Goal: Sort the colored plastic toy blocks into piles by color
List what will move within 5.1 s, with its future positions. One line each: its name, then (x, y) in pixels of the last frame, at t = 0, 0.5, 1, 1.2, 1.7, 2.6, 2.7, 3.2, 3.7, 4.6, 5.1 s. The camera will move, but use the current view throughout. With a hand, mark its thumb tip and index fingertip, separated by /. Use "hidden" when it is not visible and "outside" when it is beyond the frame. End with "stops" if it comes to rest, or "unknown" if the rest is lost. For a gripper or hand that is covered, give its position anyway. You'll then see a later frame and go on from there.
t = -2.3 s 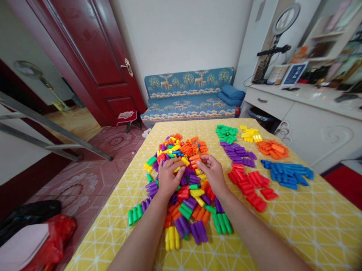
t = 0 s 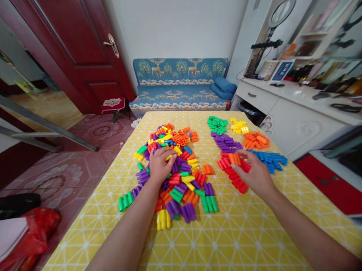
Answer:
orange plastic block: (235, 159) (254, 177) stops
orange plastic block: (208, 169) (208, 169) (208, 169) (208, 169) (202, 168) (200, 170) (200, 171) (199, 174) (200, 169) (206, 165) (207, 162)
right hand: (234, 164)/(236, 152) (251, 181)/(255, 174) (220, 176)/(213, 172) (201, 178)/(191, 167) (197, 167)/(194, 161) (195, 171)/(194, 165) (196, 173)/(193, 163) (200, 177)/(190, 164) (198, 174)/(192, 164) (203, 176)/(200, 166) (208, 168)/(203, 167)

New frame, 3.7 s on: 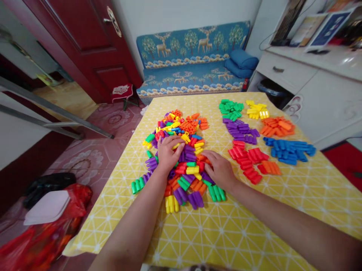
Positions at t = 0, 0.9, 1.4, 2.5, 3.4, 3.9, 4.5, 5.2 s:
orange plastic block: (207, 161) (215, 156) (215, 154) (223, 152) hidden hidden hidden hidden
orange plastic block: hidden hidden hidden hidden (190, 126) (183, 128) (189, 135) (212, 147)
left hand: (183, 145)/(184, 144) (182, 144)/(184, 144) (182, 144)/(184, 144) (181, 145)/(183, 144) (181, 145)/(183, 144) (180, 144)/(182, 142) (182, 145)/(179, 134) (183, 146)/(182, 139)
right hand: (206, 164)/(199, 154) (211, 167)/(208, 156) (216, 159)/(211, 157) (217, 166)/(216, 158) (234, 119)/(231, 119) (179, 133)/(179, 126) (185, 141)/(184, 135) (210, 150)/(207, 146)

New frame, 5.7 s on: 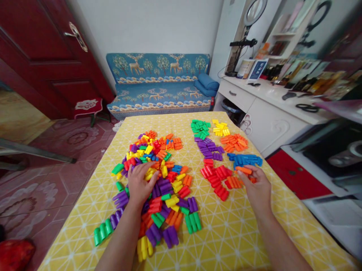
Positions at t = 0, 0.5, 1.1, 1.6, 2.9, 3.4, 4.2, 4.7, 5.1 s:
orange plastic block: (235, 182) (235, 182) (235, 193) hidden (240, 149) hidden hidden hidden hidden
orange plastic block: (244, 172) (241, 183) (246, 192) (240, 194) (240, 208) (239, 208) (225, 139) hidden hidden
right hand: (240, 171)/(244, 166) (232, 186)/(235, 177) (237, 192)/(240, 190) (236, 195)/(240, 195) (233, 151)/(236, 156) (241, 211)/(240, 208) (225, 137)/(230, 141) (231, 132)/(230, 138) (234, 141)/(237, 140)

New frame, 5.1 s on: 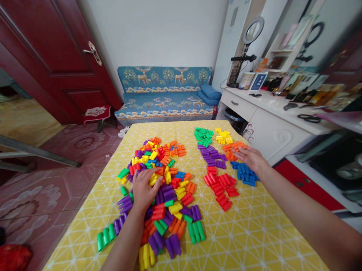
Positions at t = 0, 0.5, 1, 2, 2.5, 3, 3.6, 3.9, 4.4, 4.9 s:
orange plastic block: (181, 151) (181, 151) (181, 151) (183, 160) (171, 169) (166, 178) (182, 172) (195, 171) (248, 143) (252, 151)
orange plastic block: hidden hidden hidden hidden (166, 167) (161, 175) stops
right hand: (237, 149)/(240, 148) (239, 147)/(240, 145) (195, 155)/(190, 149) (183, 164)/(182, 157) (169, 173)/(168, 165) (163, 181)/(165, 170) (183, 175)/(182, 167) (196, 172)/(193, 167) (244, 144)/(246, 143) (248, 153)/(249, 151)

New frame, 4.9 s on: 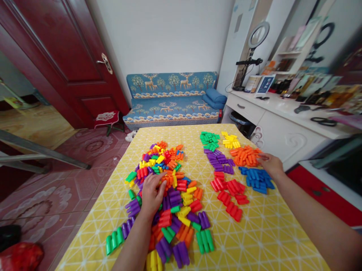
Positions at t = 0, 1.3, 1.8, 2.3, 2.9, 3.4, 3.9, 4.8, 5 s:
orange plastic block: (168, 178) (167, 179) (168, 180) (170, 184) (201, 179) (219, 176) (244, 150) hidden hidden
left hand: (165, 181)/(167, 174) (165, 182)/(167, 174) (163, 184)/(166, 172) (166, 186)/(171, 180) (169, 184)/(171, 183) (169, 184)/(171, 184) (169, 184)/(171, 184) (165, 182)/(169, 182) (162, 182)/(168, 179)
right hand: (258, 158)/(258, 156) (224, 156)/(215, 153) (170, 186)/(165, 175) (171, 191)/(172, 188) (201, 184)/(201, 175) (221, 179)/(219, 169) (243, 152)/(244, 146) (175, 199)/(175, 183) (179, 196)/(177, 185)

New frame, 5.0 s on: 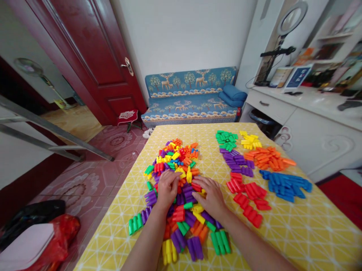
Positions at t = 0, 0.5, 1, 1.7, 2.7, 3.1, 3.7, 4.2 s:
left hand: (178, 177)/(184, 175) (194, 169)/(197, 172) (178, 163)/(185, 171) (172, 167)/(182, 173) (194, 178)/(200, 172) (192, 177)/(196, 175) stops
right hand: (194, 192)/(192, 181) (205, 185)/(202, 178) (197, 189)/(195, 181) (190, 210)/(187, 196) (203, 182)/(203, 170) (204, 182)/(203, 170) (226, 178)/(225, 172) (225, 178)/(224, 173)

